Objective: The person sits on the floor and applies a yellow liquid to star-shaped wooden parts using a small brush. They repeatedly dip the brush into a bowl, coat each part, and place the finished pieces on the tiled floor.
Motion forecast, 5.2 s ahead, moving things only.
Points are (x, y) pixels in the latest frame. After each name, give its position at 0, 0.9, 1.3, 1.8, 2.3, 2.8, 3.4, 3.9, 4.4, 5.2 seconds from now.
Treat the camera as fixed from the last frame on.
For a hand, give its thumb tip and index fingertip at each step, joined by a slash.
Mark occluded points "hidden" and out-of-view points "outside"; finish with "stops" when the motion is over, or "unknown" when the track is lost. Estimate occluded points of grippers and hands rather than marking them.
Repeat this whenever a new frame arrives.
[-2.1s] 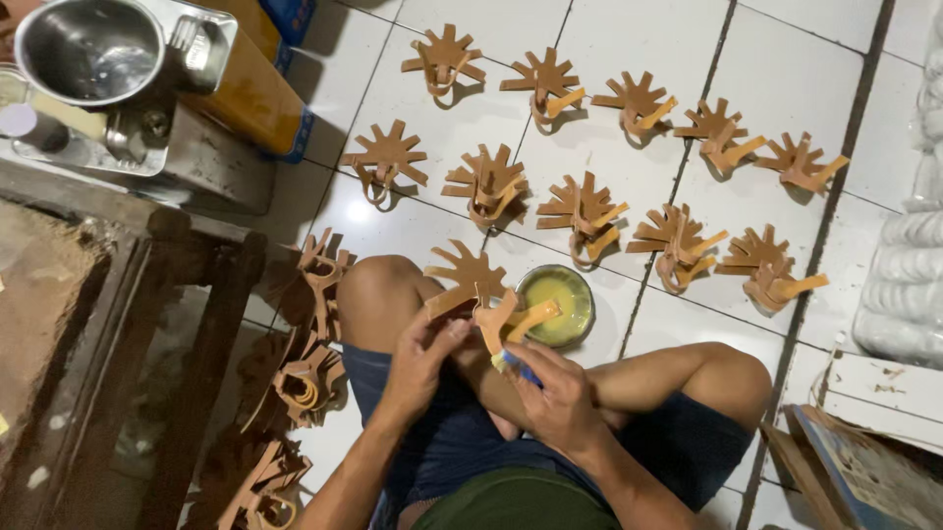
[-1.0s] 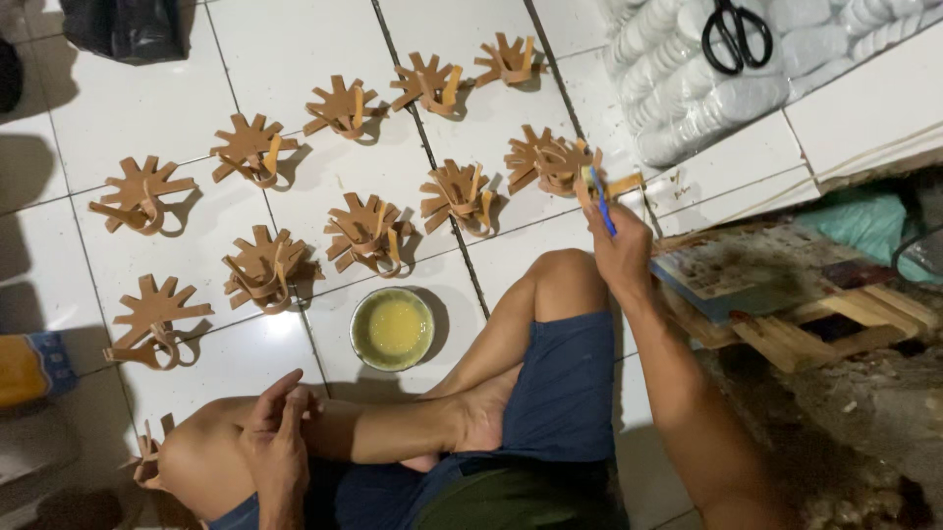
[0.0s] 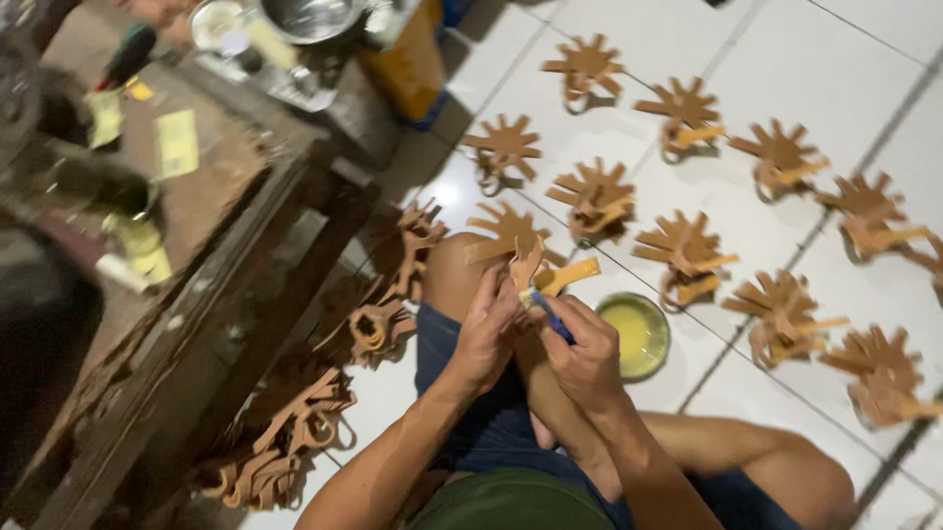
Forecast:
blue toothbrush: (550, 314) (656, 341) (671, 342) (686, 349) (676, 352) (606, 376) (631, 401) (594, 397) (672, 387) (685, 398)
tan star-shaped piece with strap: (522, 253) (364, 383) outside (345, 528) stops
tan star-shaped piece with strap: hidden hidden (232, 472) (228, 470) (238, 510) (536, 376) (608, 355) (601, 354) (616, 360) (613, 393)
left hand: (521, 295)/(521, 252) (337, 429)/(356, 387) outside (216, 458)/(202, 451) (206, 519)/(194, 512) (521, 361)/(517, 330) (595, 339)/(592, 363) (596, 340)/(601, 358) (595, 354)/(607, 360) (614, 404)/(608, 407)
right hand: (544, 323)/(543, 299) (624, 344)/(619, 334) (642, 342)/(636, 337) (654, 343)/(646, 341) (643, 349)/(636, 342) (570, 384)/(564, 370) (631, 385)/(641, 357) (598, 401)/(601, 385) (621, 383)/(620, 380) (657, 407)/(653, 382)

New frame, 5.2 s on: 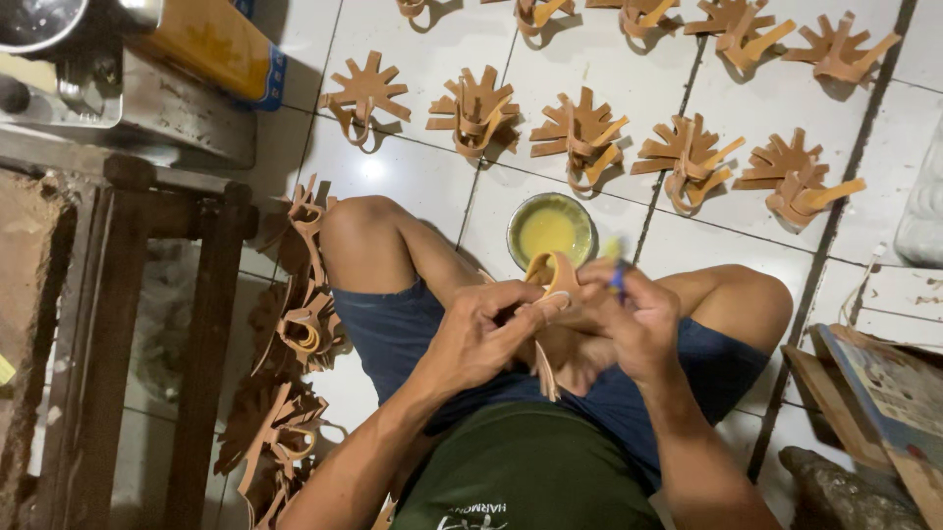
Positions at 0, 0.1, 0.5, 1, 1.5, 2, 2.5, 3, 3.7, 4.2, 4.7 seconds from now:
blue toothbrush: (617, 275) (660, 250) (676, 266) (570, 234) (662, 253) (625, 265) (626, 268) (656, 279) (624, 297) (618, 280) (645, 275)
tan star-shaped piece with strap: (551, 297) (554, 296) (568, 315) (474, 279) (488, 309) (529, 320) (524, 329) (526, 307) (524, 336) (525, 349) (513, 339)
left hand: (550, 308)/(549, 313) (543, 310)/(552, 299) (495, 301)/(518, 293) (463, 277)/(463, 260) (458, 288)/(465, 259) (529, 275)/(539, 254) (532, 289)/(547, 269) (525, 295)/(526, 264) (509, 320)/(534, 300) (516, 340)/(544, 312) (518, 362)/(541, 314)
right hand: (594, 293)/(587, 272) (619, 268)/(598, 258) (614, 295)/(612, 277) (582, 249)/(578, 237) (688, 263)/(686, 252) (647, 291)/(641, 268) (642, 296)/(633, 270) (687, 301)/(673, 284) (640, 307)/(631, 281) (647, 303)/(631, 283) (668, 298)/(657, 269)

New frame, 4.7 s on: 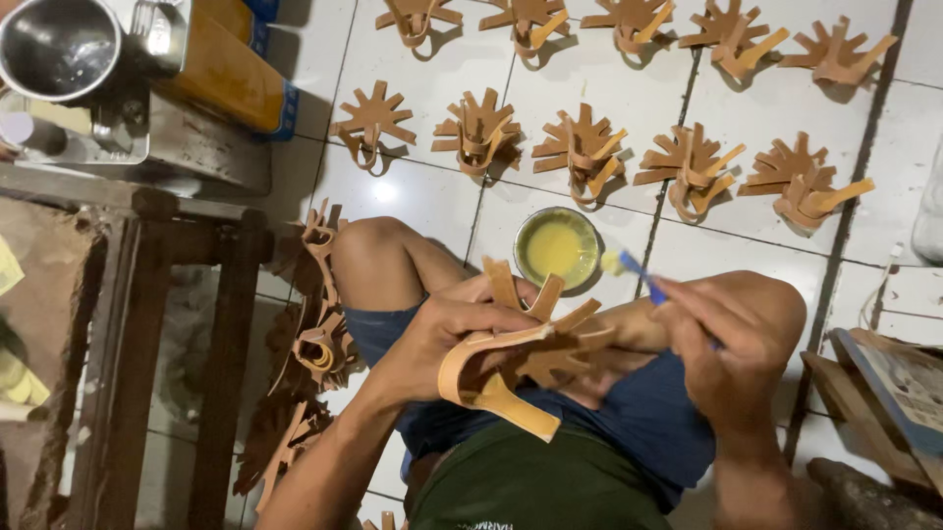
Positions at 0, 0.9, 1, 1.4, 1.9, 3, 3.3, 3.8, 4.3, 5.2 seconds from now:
blue toothbrush: (648, 283) (653, 299) (627, 308) (643, 270) (686, 265) (617, 318) (664, 285) (623, 307) (627, 316) (642, 319)
tan star-shaped piece with strap: (519, 350) (520, 339) (530, 343) (527, 345) (564, 329) (514, 351) (502, 324) (515, 324) (519, 310) (489, 281)
left hand: (524, 373)/(545, 324) (512, 324)/(544, 320) (519, 336)/(551, 328) (512, 340)/(545, 336) (481, 308)/(510, 273) (521, 353)/(545, 315) (504, 320)/(520, 272) (518, 320)/(534, 269) (504, 293)/(514, 248) (501, 267)/(541, 301)
right hand: (672, 305)/(659, 276) (680, 315)/(667, 293) (660, 324)/(652, 300) (662, 291)/(654, 271) (646, 294)/(645, 287) (642, 326)/(629, 305) (680, 313)/(660, 291) (645, 322)/(638, 295) (653, 339)/(642, 319) (666, 335)/(649, 326)

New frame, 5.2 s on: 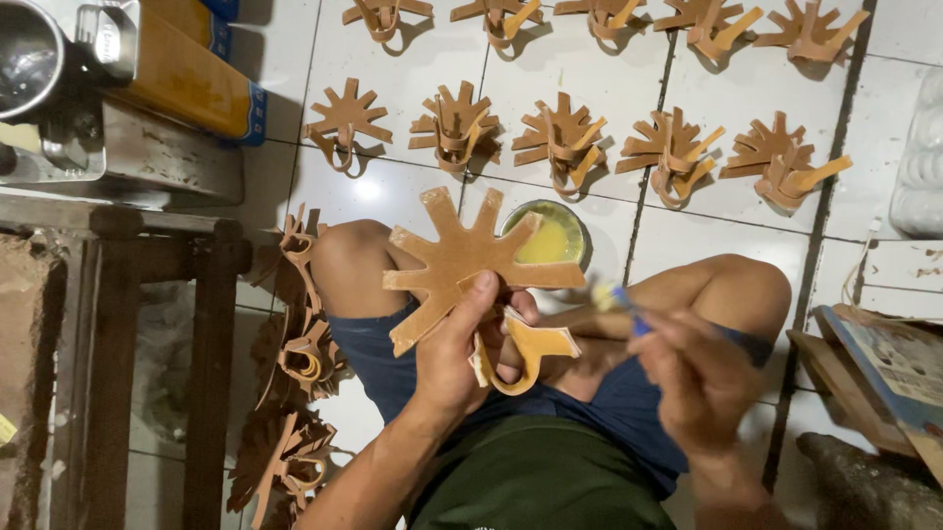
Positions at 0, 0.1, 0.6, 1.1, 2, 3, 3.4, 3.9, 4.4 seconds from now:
blue toothbrush: (631, 312) (604, 307) (639, 298) (550, 240) (590, 295) (584, 360) (667, 297) outside outside
tan star-shaped piece with strap: (474, 283) (477, 282) (472, 284) (436, 292) (456, 283) (505, 260) (643, 225) outside outside
left hand: (485, 268)/(528, 300) (482, 280)/(524, 295) (478, 284)/(517, 293) (467, 310)/(487, 309) (518, 289)/(510, 280) (518, 267)/(547, 264) (571, 296)/(574, 275) (549, 336)/(544, 329) (547, 325)/(542, 322)
right hand: (655, 327)/(638, 319) (632, 333)/(624, 311) (650, 317)/(640, 295) (566, 245)/(575, 255) (618, 313)/(610, 287) (574, 358)/(579, 320) (645, 291)/(656, 291) outside outside

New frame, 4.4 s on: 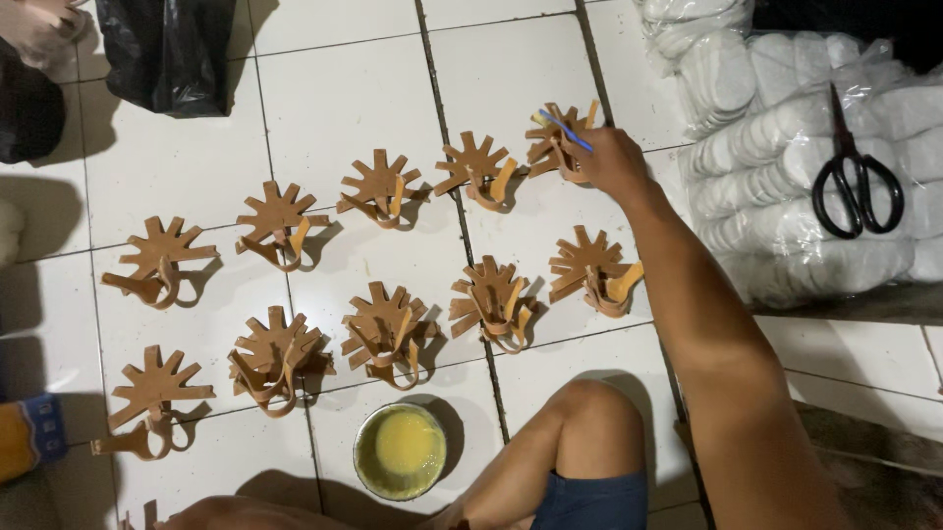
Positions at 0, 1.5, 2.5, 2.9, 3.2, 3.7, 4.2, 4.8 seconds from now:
blue toothbrush: (567, 132) (482, 373) outside outside outside (463, 439) (512, 453) (504, 510)
tan star-shaped piece with strap: (563, 140) hidden (549, 176) stops
left hand: (455, 507)/(452, 501) outside outside outside outside outside outside outside
right hand: (546, 132)/(557, 133) (464, 388)/(458, 381) outside outside outside (464, 466)/(447, 472) (474, 506)/(496, 514) outside

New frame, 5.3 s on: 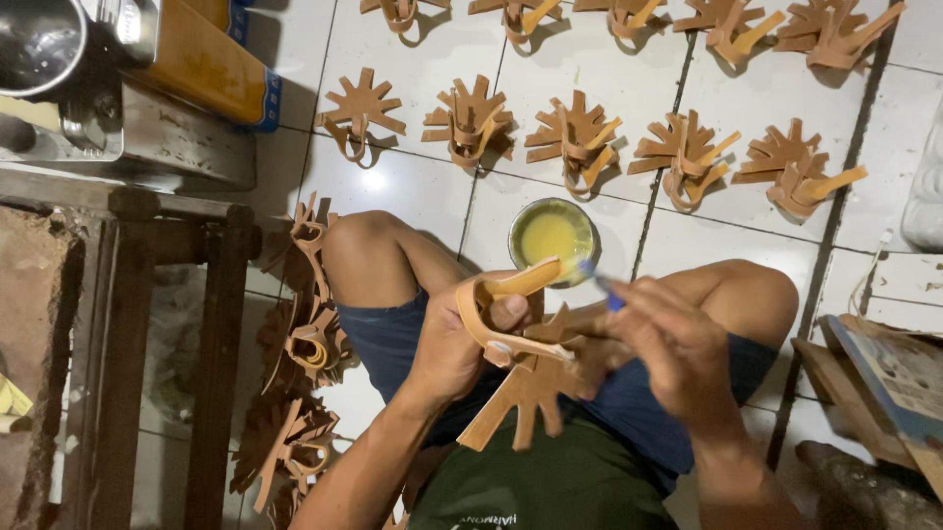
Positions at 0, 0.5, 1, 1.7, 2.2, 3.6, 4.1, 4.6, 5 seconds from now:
blue toothbrush: (606, 291) (601, 293) (620, 233) (596, 293) (593, 247) (599, 284) (627, 295) (654, 280) (663, 269)
tan star-shaped piece with strap: (519, 350) (519, 358) (523, 335) (517, 351) (496, 355) (527, 370) (526, 347) (531, 339) (555, 337)
left hand: (520, 297)/(536, 279) (523, 302)/(540, 277) (505, 326)/(506, 294) (506, 351)/(526, 318) (500, 368)/(518, 331) (526, 393)/(556, 345) (526, 342)/(551, 329) (536, 347)/(560, 328) (498, 327)/(528, 314)
right hand: (626, 311)/(604, 287) (626, 307)/(611, 284) (633, 263)/(625, 236) (618, 307)/(599, 284) (610, 261)/(598, 241) (630, 301)/(618, 276) (653, 314)/(641, 288) (645, 308)/(627, 289) (628, 301)/(627, 297)

